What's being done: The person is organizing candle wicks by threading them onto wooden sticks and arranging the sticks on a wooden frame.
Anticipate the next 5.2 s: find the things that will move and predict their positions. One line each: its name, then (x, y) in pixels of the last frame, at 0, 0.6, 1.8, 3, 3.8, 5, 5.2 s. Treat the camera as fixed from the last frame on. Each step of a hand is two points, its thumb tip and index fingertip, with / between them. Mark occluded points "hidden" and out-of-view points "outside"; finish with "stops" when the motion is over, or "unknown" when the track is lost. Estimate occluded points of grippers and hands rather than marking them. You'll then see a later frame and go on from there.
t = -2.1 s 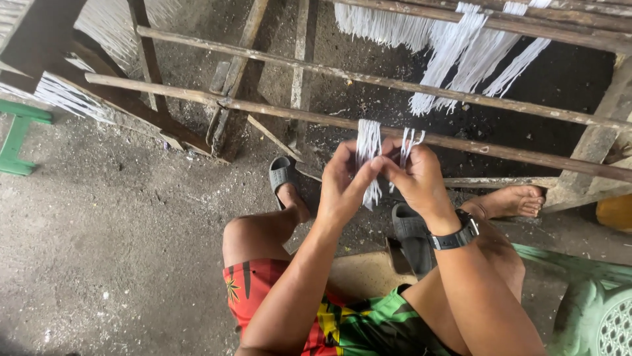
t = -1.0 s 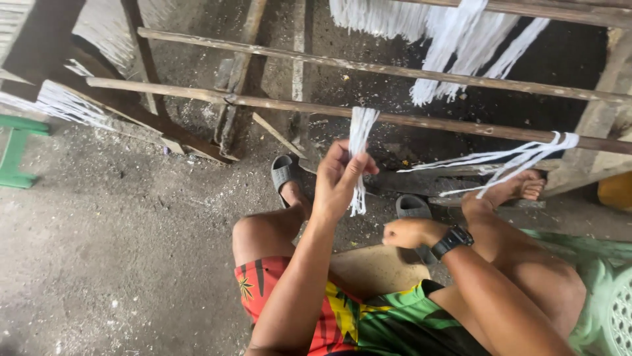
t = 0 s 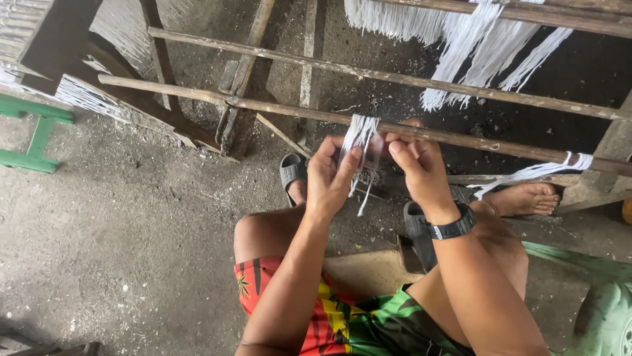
bunch of white wicks: hidden hidden (401, 162) (397, 158) (397, 149) (400, 154) (402, 153)
left hand: (363, 150)/(362, 147) (367, 157)/(364, 153) (362, 155)/(365, 155) (373, 159)/(367, 157) (373, 148)/(370, 155) (368, 159)/(361, 151) (367, 167)/(360, 156)
right hand: (391, 145)/(386, 143) (377, 154)/(375, 149) (422, 134)/(412, 131) (383, 159)/(385, 155) (391, 152)/(388, 145) (373, 176)/(370, 144) (377, 176)/(370, 149)

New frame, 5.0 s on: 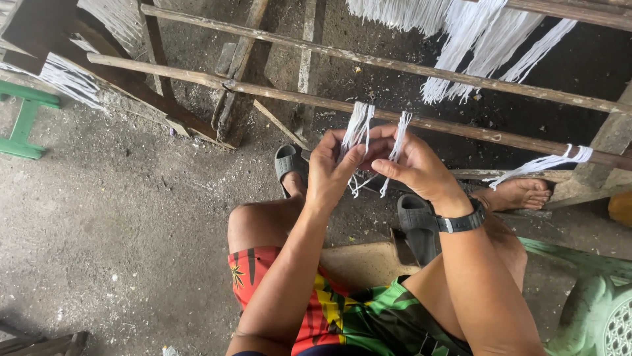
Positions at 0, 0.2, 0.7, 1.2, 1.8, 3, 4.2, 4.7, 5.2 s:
bunch of white wicks: (355, 138) (356, 140) (359, 139) (360, 151) (361, 148) (353, 142) (353, 146) (351, 142) (348, 141)
bunch of white wicks: (398, 143) (398, 143) (397, 140) (409, 143) (410, 144) (395, 154) (398, 148) (392, 144) (417, 152)
left hand: (365, 148)/(358, 140) (364, 157)/(356, 146) (372, 154)/(363, 143) (361, 141)/(365, 145) (364, 147)/(366, 143) (368, 149)/(366, 154) (369, 156)/(369, 158) (365, 149)/(367, 153) (353, 146)/(356, 150)
right hand: (370, 165)/(368, 133) (373, 166)/(368, 138) (372, 153)/(369, 137) (371, 147)/(371, 133) (372, 146)/(376, 142) (402, 149)/(385, 136) (384, 152)/(381, 137) (385, 153)/(382, 147) (428, 146)/(425, 148)

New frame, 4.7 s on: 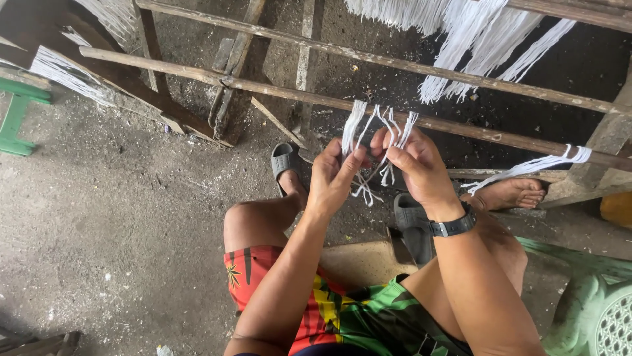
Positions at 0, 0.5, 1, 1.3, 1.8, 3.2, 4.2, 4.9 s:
bunch of white wicks: (400, 143) (423, 152) (470, 157) (450, 149) (558, 163) hidden hidden hidden
bunch of white wicks: hidden hidden hidden hidden hidden (376, 148) (384, 151) (408, 149)
left hand: (365, 148)/(368, 152) (353, 145)/(356, 149) (355, 147)/(366, 153) (339, 155)/(349, 155) (341, 157)/(347, 157) (359, 146)/(349, 125) (359, 136)/(360, 132) (359, 143)/(358, 138)
right hand: (387, 152)/(383, 146) (429, 145)/(425, 147) (435, 185)/(425, 186) (359, 202)/(365, 206) (514, 143)/(530, 124) (365, 146)/(363, 140) (366, 146)/(369, 138) (425, 116)/(422, 116)

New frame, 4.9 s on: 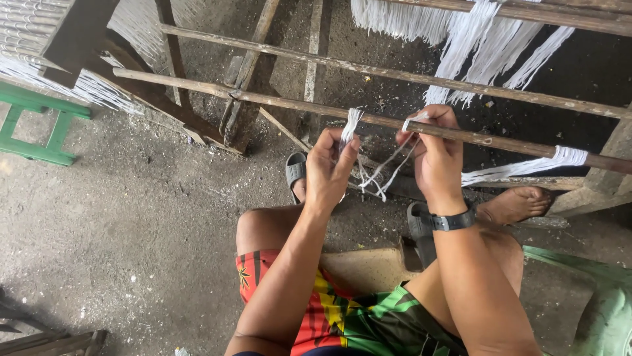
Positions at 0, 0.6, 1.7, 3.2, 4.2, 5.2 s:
bunch of white wicks: (403, 150) (391, 145) (390, 147) (401, 143) (399, 143) (396, 145)
left hand: (356, 145)/(356, 141) (357, 149)/(355, 140) (353, 155)/(349, 148) (354, 157)/(354, 154) (353, 151)/(348, 152) (365, 155)/(362, 157)
right hand: (417, 118)/(416, 119) (364, 148)/(363, 143) (376, 142)/(373, 146) (372, 144)/(369, 144) (377, 152)/(378, 149) (367, 153)/(366, 142)

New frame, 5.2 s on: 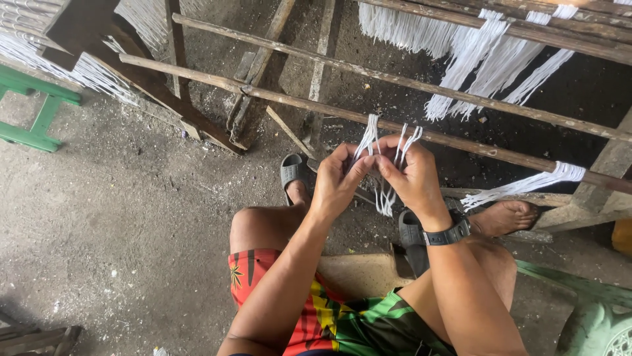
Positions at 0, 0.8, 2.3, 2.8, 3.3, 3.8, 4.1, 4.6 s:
wooden stick: (436, 90) (436, 90) (436, 90) (436, 90) (436, 90) (436, 90) (527, 102) (522, 83)
bunch of white wicks: (367, 146) (346, 148) (347, 136) stops
bunch of white wicks: (405, 150) (411, 158) (416, 162) (410, 162) hidden hidden hidden hidden
left hand: (373, 158)/(370, 160) (348, 151)/(353, 154) (401, 171)/(399, 169) (393, 178)/(395, 178) (452, 177)/(449, 150) (572, 160)/(570, 147) (409, 86)/(391, 72) (203, 175)/(217, 179)
right hand: (375, 156)/(375, 145) (395, 146)/(388, 153) (406, 174)/(410, 168) (407, 188)/(403, 177) outside outside outside (614, 222)/(630, 200)

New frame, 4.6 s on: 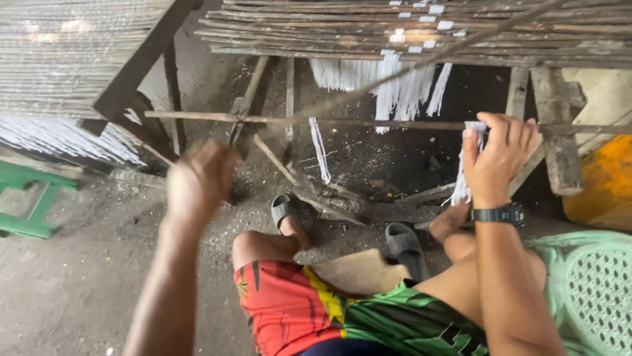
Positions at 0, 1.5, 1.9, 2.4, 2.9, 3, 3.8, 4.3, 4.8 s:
wooden stick: (405, 125) (405, 125) (405, 125) (405, 125) (405, 125) (405, 125) (369, 118) (353, 110) (352, 104)
wooden stick: (405, 71) (412, 154) (436, 119) (396, 92) stops
bunch of white wicks: (320, 150) (320, 150) (320, 150) (322, 137) (325, 123) (325, 135) hidden hidden (195, 198)
bunch of white wicks: (466, 163) (466, 163) (466, 163) (466, 163) (466, 163) (466, 163) (439, 174) (467, 168) (480, 174)
left hand: (226, 153)/(234, 158) (310, 296)/(313, 297) (301, 162)/(300, 156) (331, 113)/(330, 109) (319, 130)/(312, 131) (316, 129)/(311, 132) (298, 119)/(297, 124) (172, 115)/(175, 110) (154, 136)/(162, 135)
right hand: (472, 127)/(481, 118) (461, 142)/(481, 125) (467, 142)/(487, 124) (472, 132)/(487, 120) (473, 132)/(489, 124) (472, 133)/(489, 123) (406, 135)/(404, 118) (446, 124)/(443, 119) (447, 125)/(449, 119)

